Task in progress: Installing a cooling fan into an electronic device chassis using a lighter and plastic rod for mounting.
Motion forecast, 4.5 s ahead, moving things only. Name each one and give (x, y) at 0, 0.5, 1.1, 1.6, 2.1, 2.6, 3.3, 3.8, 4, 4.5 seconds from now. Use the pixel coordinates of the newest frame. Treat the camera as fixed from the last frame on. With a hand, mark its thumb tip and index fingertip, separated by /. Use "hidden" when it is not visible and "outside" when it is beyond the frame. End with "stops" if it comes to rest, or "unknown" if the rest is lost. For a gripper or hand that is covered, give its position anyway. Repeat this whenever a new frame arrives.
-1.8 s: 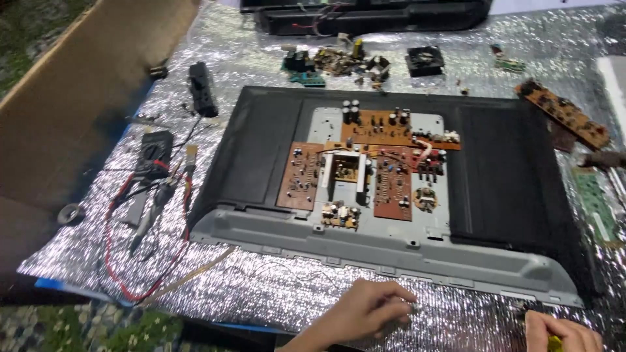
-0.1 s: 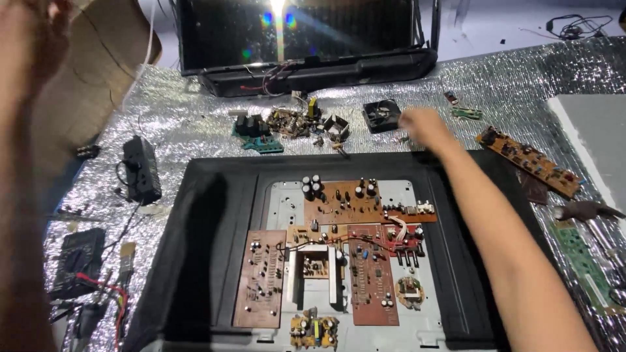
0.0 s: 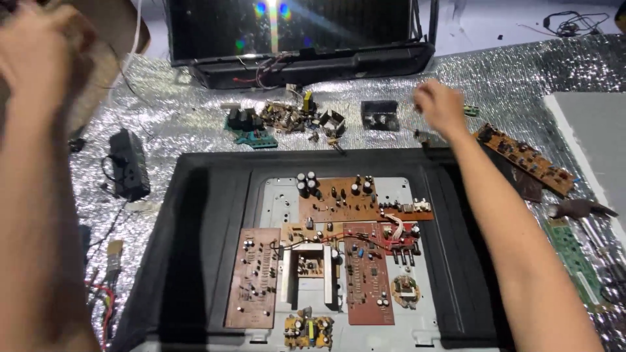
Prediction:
black square cooling fan: (379, 115) (530, 105) outside outside outside (510, 337) (536, 317) (540, 305) (525, 295) (497, 308)
thin dark wire scrap: (125, 78) (166, 193) stops
left hand: (75, 50)/(82, 40) (128, 149)/(119, 126) outside outside outside (481, 331)/(445, 278) outside outside outside outside
right hand: (417, 94)/(414, 97) outside outside outside outside (538, 332)/(544, 296) (544, 290)/(528, 268) (527, 278)/(508, 273) (499, 271)/(482, 250) (462, 264)/(455, 255)

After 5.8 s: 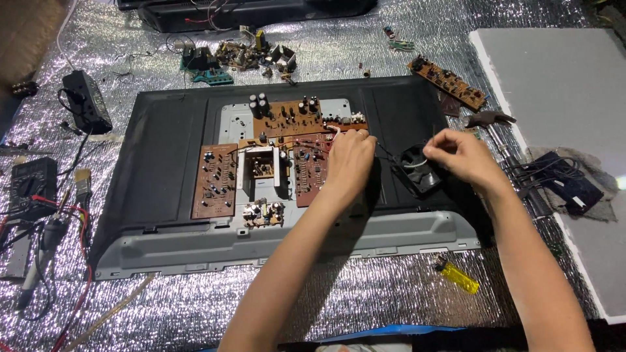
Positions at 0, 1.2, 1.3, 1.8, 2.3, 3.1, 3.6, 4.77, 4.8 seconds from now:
left hand: (368, 142)/(371, 147) (372, 179)/(383, 171) (369, 174)/(381, 165) (381, 181)/(391, 175) (376, 182)/(383, 175) (375, 187)/(380, 179) (377, 221)/(376, 199) (364, 224)/(370, 200) (365, 224)/(371, 200)
right hand: (428, 155)/(430, 151) (399, 207)/(393, 198) (390, 212)/(384, 202) (383, 206)/(386, 208) (395, 202)/(394, 193) (392, 205)/(391, 194) (385, 218)/(384, 210) (381, 166)/(371, 155) (383, 168)/(369, 155)

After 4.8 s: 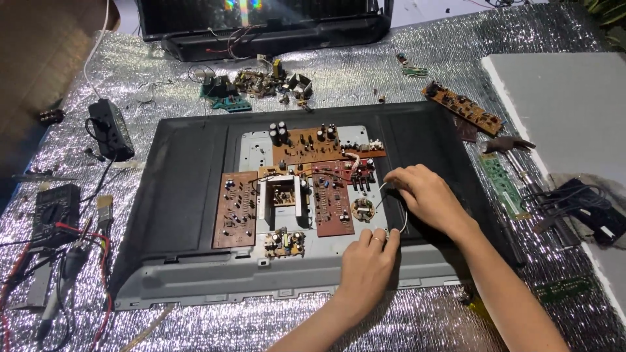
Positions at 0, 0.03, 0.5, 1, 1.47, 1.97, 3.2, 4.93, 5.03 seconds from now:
yellow lighter: (476, 306) (476, 306) (476, 306) (476, 306) (467, 303) hidden hidden (372, 213) (375, 216)
long translucent plastic rod: (145, 330) (145, 330) (145, 330) (145, 330) (145, 330) (126, 344) (260, 255) (253, 249) (252, 249)
left hand: (385, 252)/(392, 227) (386, 251)/(392, 227) (383, 249)/(387, 232) (305, 275)/(304, 259) (220, 349)/(216, 336) (143, 346)/(139, 334) (223, 258)/(209, 249) (225, 346)/(214, 336) (225, 322)/(215, 313)
right hand: (400, 191)/(390, 181) (403, 193)/(388, 180) (394, 192)/(389, 185) (545, 255)/(544, 238) (472, 301)/(468, 291) unknown

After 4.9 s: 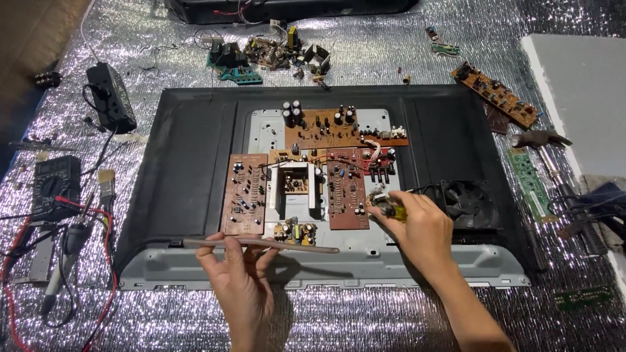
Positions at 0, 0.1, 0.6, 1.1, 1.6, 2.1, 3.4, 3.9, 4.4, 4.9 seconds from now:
yellow lighter: (390, 208) (393, 212) (392, 213) (391, 283) (376, 284) (369, 290) (375, 287) stops
long translucent plastic rod: (262, 244) (262, 245) (263, 252) (288, 249) (292, 252) (293, 256) (301, 272) stops
left hand: (231, 340)/(220, 328) (232, 316)/(221, 305) (231, 248)/(221, 240) (256, 242)/(245, 240) (268, 250)/(251, 248) (268, 256)/(250, 253) (274, 267)/(255, 264) stops
right hand: (380, 216)/(392, 199) (380, 216)/(391, 198) (384, 218)/(391, 201) (392, 268)/(376, 266) (379, 261)/(373, 294) (373, 265)/(362, 297) (375, 267)/(367, 292) stops

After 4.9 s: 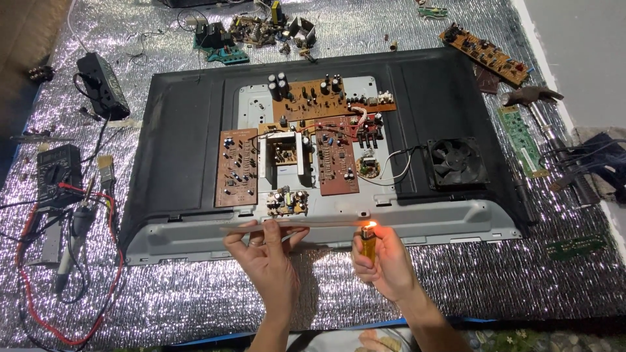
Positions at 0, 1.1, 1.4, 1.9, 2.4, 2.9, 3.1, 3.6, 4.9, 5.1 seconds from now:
yellow lighter: (368, 243) (371, 265) (384, 260) stops
long translucent plastic rod: (294, 226) (286, 220) (282, 202) (293, 189) (299, 186) (306, 186) (304, 187) (302, 182) (370, 145) (384, 132)
left hand: (272, 226)/(254, 224) (261, 220)/(243, 220) (262, 202)/(241, 203) (274, 188)/(259, 191) (280, 185)/(265, 187) (286, 185)/(271, 187) (285, 184)/(267, 187) (281, 181)/(261, 185) (368, 147)/(378, 135) (371, 136)/(382, 124)
right hand: (369, 230)/(362, 250) (360, 276)/(369, 254) (380, 199)/(380, 182) (385, 186)/(384, 184) (385, 184)/(383, 186) (383, 187)/(383, 190) (382, 188)/(383, 190) (387, 183)/(387, 188) (386, 175)/(391, 179) (385, 176)/(384, 160)

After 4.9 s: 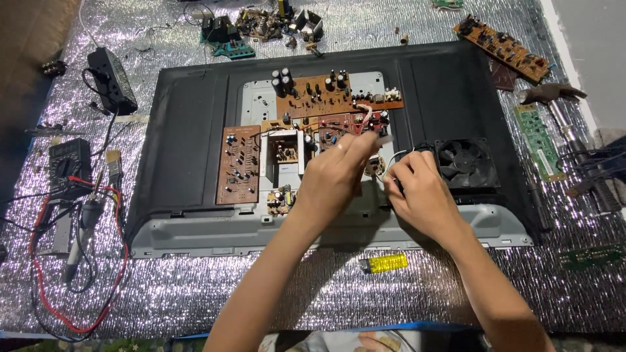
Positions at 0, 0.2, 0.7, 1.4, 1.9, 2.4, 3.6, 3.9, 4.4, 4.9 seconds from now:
long translucent plastic rod: (370, 149) (385, 135) (353, 143) (312, 148) (320, 153) (351, 166) (270, 156) (229, 184) (182, 226) (172, 233)
left hand: (368, 150)/(378, 138) (372, 138)/(384, 126) (350, 131)/(346, 124) (291, 133)/(277, 132) (309, 143)/(295, 144) (336, 157)/(339, 152) (249, 147)/(230, 145) (200, 180)/(180, 182) (155, 226)/(130, 231) (147, 236)/(126, 242)
right hand: (388, 178)/(394, 182) (387, 178)/(387, 162) (383, 180)/(384, 166) (381, 177)/(385, 169) (382, 175)/(386, 169) (377, 177)/(383, 171) (380, 179)/(384, 172) (375, 181)/(378, 158) (385, 164)/(384, 144) (373, 166)/(371, 149)

